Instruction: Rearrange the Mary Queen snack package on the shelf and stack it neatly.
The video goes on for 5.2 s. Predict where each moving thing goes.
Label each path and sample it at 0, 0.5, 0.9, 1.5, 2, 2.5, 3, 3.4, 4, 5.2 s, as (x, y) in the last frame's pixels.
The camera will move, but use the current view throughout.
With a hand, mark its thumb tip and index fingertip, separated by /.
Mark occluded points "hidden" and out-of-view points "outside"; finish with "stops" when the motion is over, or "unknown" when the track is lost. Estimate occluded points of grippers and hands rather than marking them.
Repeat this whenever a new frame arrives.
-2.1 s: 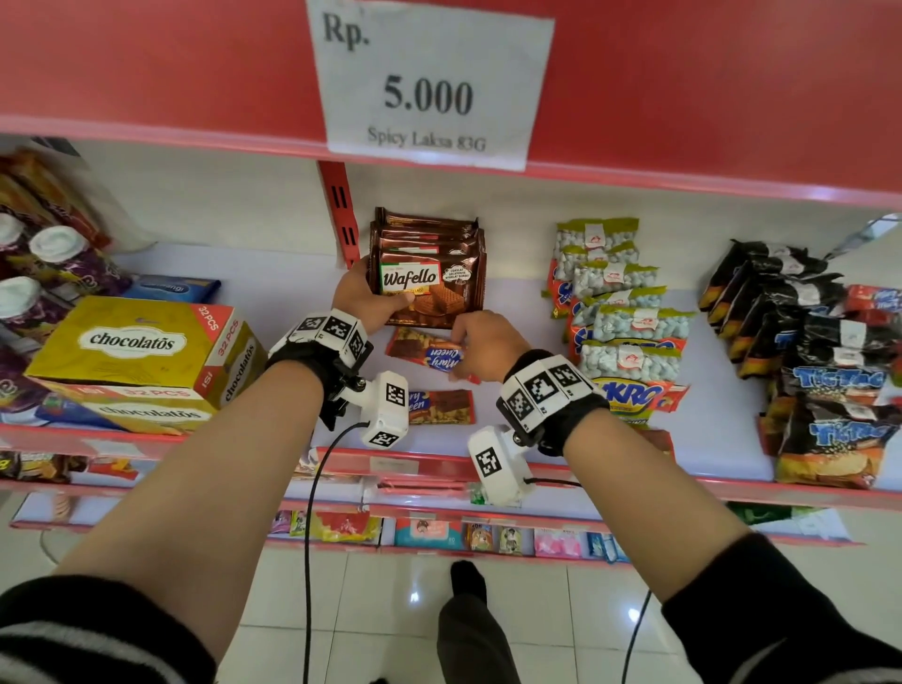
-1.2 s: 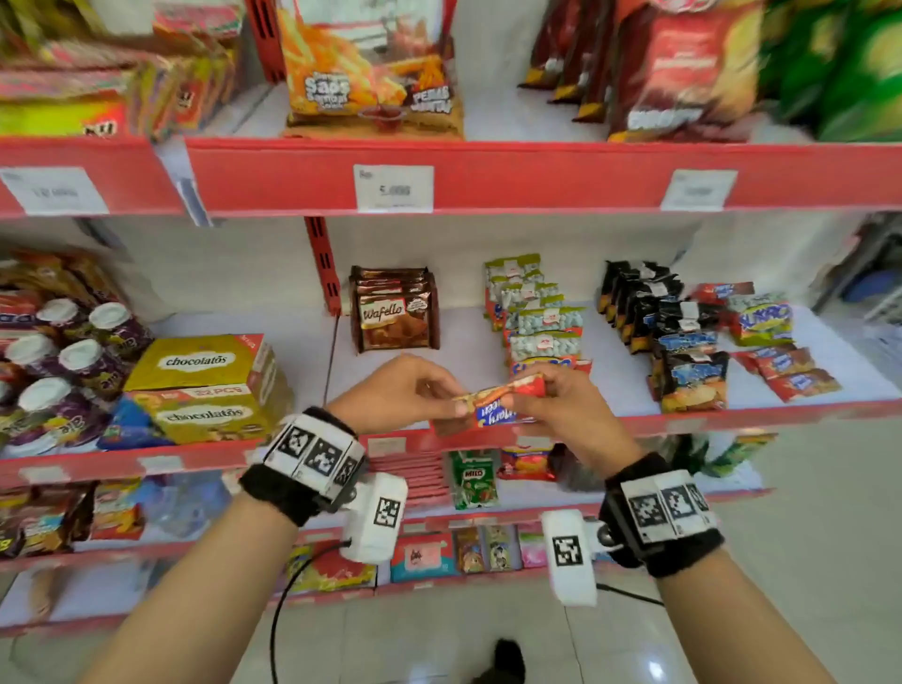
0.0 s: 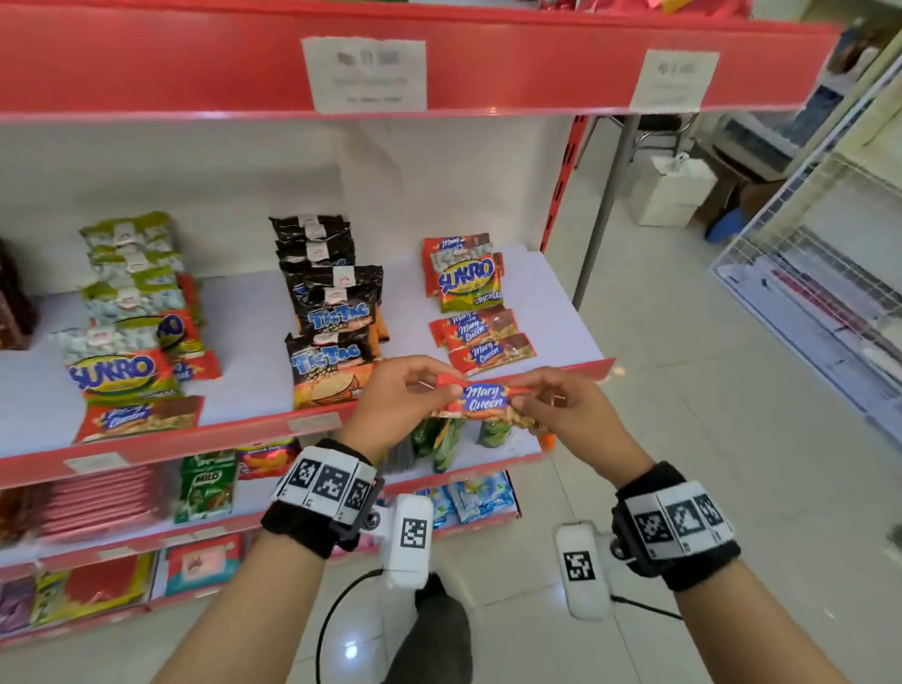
red Mary Queen chocolate bar: (486, 399) (482, 295) (475, 298) stops
green Sukro snack bag: (467, 278) (467, 278) (467, 270) (460, 260) (439, 238) (415, 262) (220, 383) (216, 258) (186, 290) (136, 306)
left hand: (461, 390)/(463, 380) (439, 287)/(430, 282) (452, 261)/(444, 266) (448, 270)/(430, 253) (433, 242)/(416, 229) (398, 270)/(390, 251) (198, 393)/(186, 374) (95, 367)/(60, 327) (128, 384)/(115, 348) (123, 391)/(121, 357)
right hand: (513, 401)/(507, 390) (510, 298)/(509, 287) (493, 301)/(496, 290) (481, 296)/(492, 291) (480, 297)/(497, 289) (467, 234)/(451, 252) (223, 388)/(229, 350) (223, 268)/(241, 247) (193, 314)/(191, 285) (194, 386)/(198, 370)

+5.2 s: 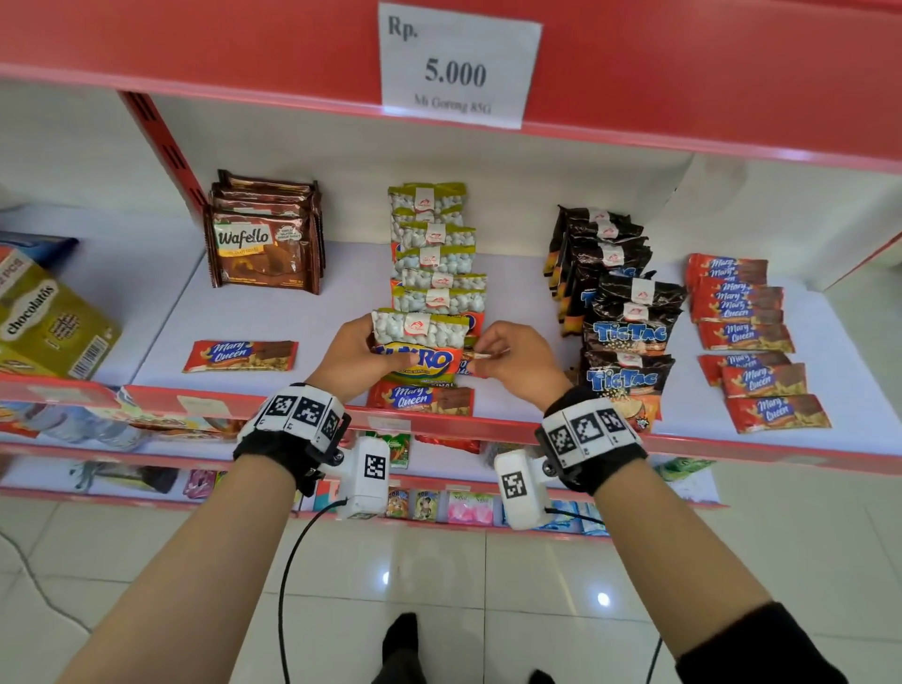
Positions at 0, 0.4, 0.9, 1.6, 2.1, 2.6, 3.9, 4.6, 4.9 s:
red Mary Queen chocolate bar: (468, 362) (473, 354) (512, 337) (682, 392) (780, 371) (765, 326) (766, 339) stops
black Tic Tac snack bag: (627, 388) (627, 388) (627, 388) (627, 388) (627, 388) (627, 388) (627, 388) (605, 386) (596, 385)
left hand: (414, 359)/(408, 322) (414, 350)/(411, 317) (424, 348)/(406, 312) (663, 395)/(665, 389) (782, 388)/(767, 373) (715, 344)/(694, 330) (706, 348)/(707, 335) (618, 402)/(577, 365) (606, 403)/(577, 372)
right hand: (469, 368)/(476, 353) (494, 351)/(490, 343) (538, 329)/(533, 322) (696, 359)/(726, 332) (810, 404)/(810, 396) (792, 324)/(784, 320) (786, 322)/(783, 328) (649, 396)/(646, 377) (642, 412)/(658, 394)

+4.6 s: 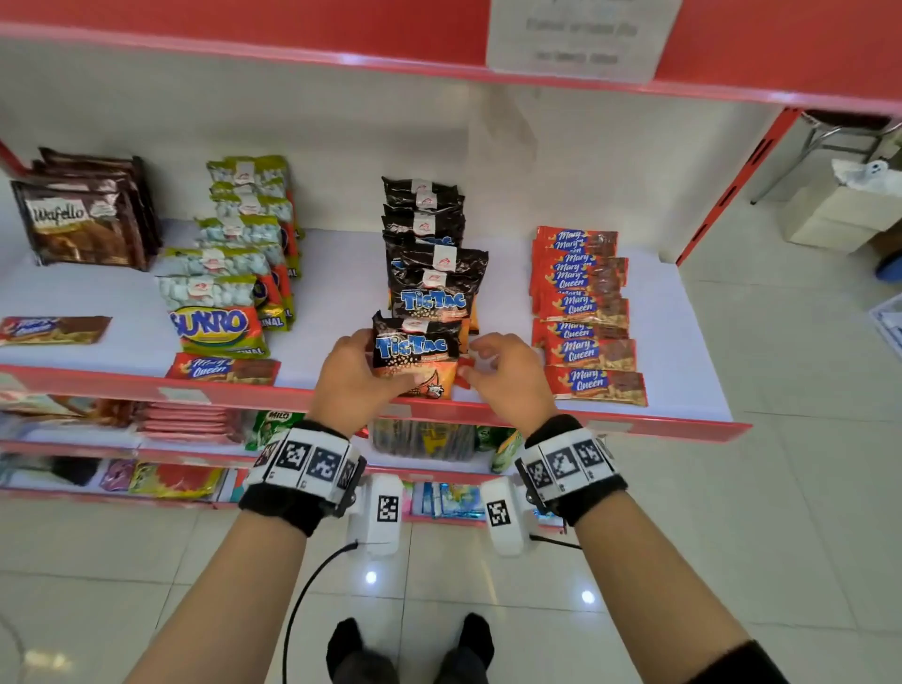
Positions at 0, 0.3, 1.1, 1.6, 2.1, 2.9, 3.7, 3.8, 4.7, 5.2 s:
red Mary Queen chocolate bar: (464, 369) (464, 369) (560, 342) (555, 394) (601, 358) (591, 335) (581, 321) (583, 321) hidden hidden
row of red Mary Queen bars: (584, 320) (584, 320) (584, 320) (584, 320) (584, 320) (590, 305) (583, 300) stops
left hand: (422, 372)/(391, 336) (412, 373)/(385, 342) (425, 327)/(378, 291) (556, 399)/(546, 388) (567, 348)/(545, 327) (596, 369)/(557, 298) (581, 330)/(563, 292) (566, 330)/(551, 294) (177, 366)/(163, 352) (204, 371)/(185, 359)
right hand: (463, 367)/(469, 348) (455, 382)/(469, 364) (596, 320)/(598, 315) (565, 347)/(573, 338) (631, 362)/(628, 353) (605, 377)/(613, 336) (585, 358)/(608, 310) (591, 354)/(609, 314) (294, 352)/(292, 352) (303, 355)/(305, 356)

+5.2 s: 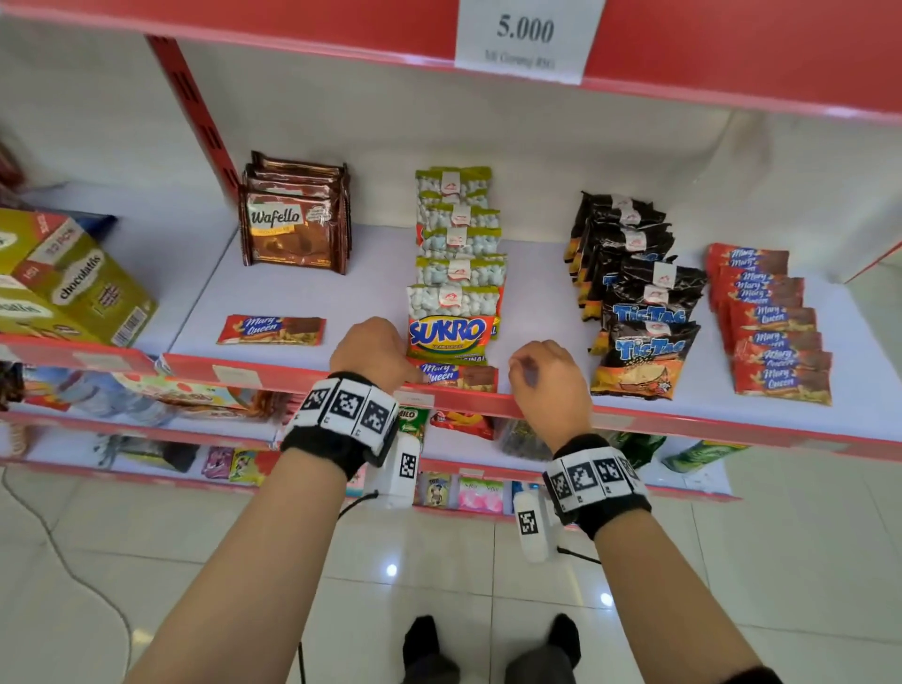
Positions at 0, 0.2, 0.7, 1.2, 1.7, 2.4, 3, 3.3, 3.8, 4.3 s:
red Mary Queen chocolate bar: (451, 375) (452, 374) (439, 363) (559, 369) (812, 383) (791, 360) (774, 345) (766, 340) (767, 336) hidden
row of red Mary Queen bars: (768, 323) (768, 323) (768, 323) (768, 323) (768, 323) (768, 318) (748, 312) (740, 314) (738, 310) (745, 304)
left hand: (428, 376)/(401, 363) (420, 378)/(402, 366) (416, 373)/(412, 349) (529, 372)/(537, 353) (765, 377)/(769, 350) (795, 366)/(754, 314) (790, 302)/(751, 283) (784, 295)/(757, 287) (789, 269)/(766, 288) (794, 301)/(787, 278)
right hand: (518, 363)/(514, 364) (518, 364)/(515, 365) (517, 359)/(515, 362) (580, 373)/(592, 334) (814, 397)/(815, 377) (802, 395)/(810, 359) (781, 370)/(792, 312) (778, 372)/(793, 292) (777, 367)/(791, 285) (825, 309)/(841, 288)

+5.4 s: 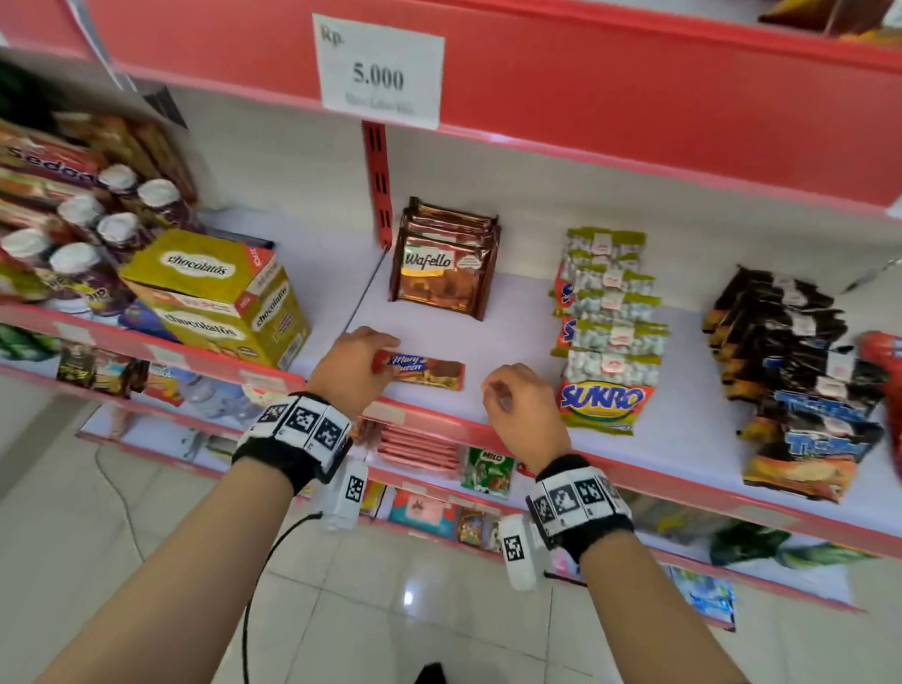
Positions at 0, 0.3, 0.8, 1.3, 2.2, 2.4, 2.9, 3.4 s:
red Mary Queen chocolate bar: (420, 369) (420, 369) (426, 365) (732, 497) outside outside outside outside
row of red Mary Queen bars: (885, 381) (885, 381) (885, 381) (885, 381) (886, 400) (887, 402) (884, 401) (878, 398)
left hand: (392, 369)/(397, 345) (394, 379)/(397, 354) (407, 376)/(409, 359) (686, 500)/(699, 480) outside/(885, 400) outside outside outside
right hand: (492, 389)/(487, 390) (491, 391)/(487, 392) (504, 377)/(501, 368) (735, 515)/(758, 500) outside outside outside outside

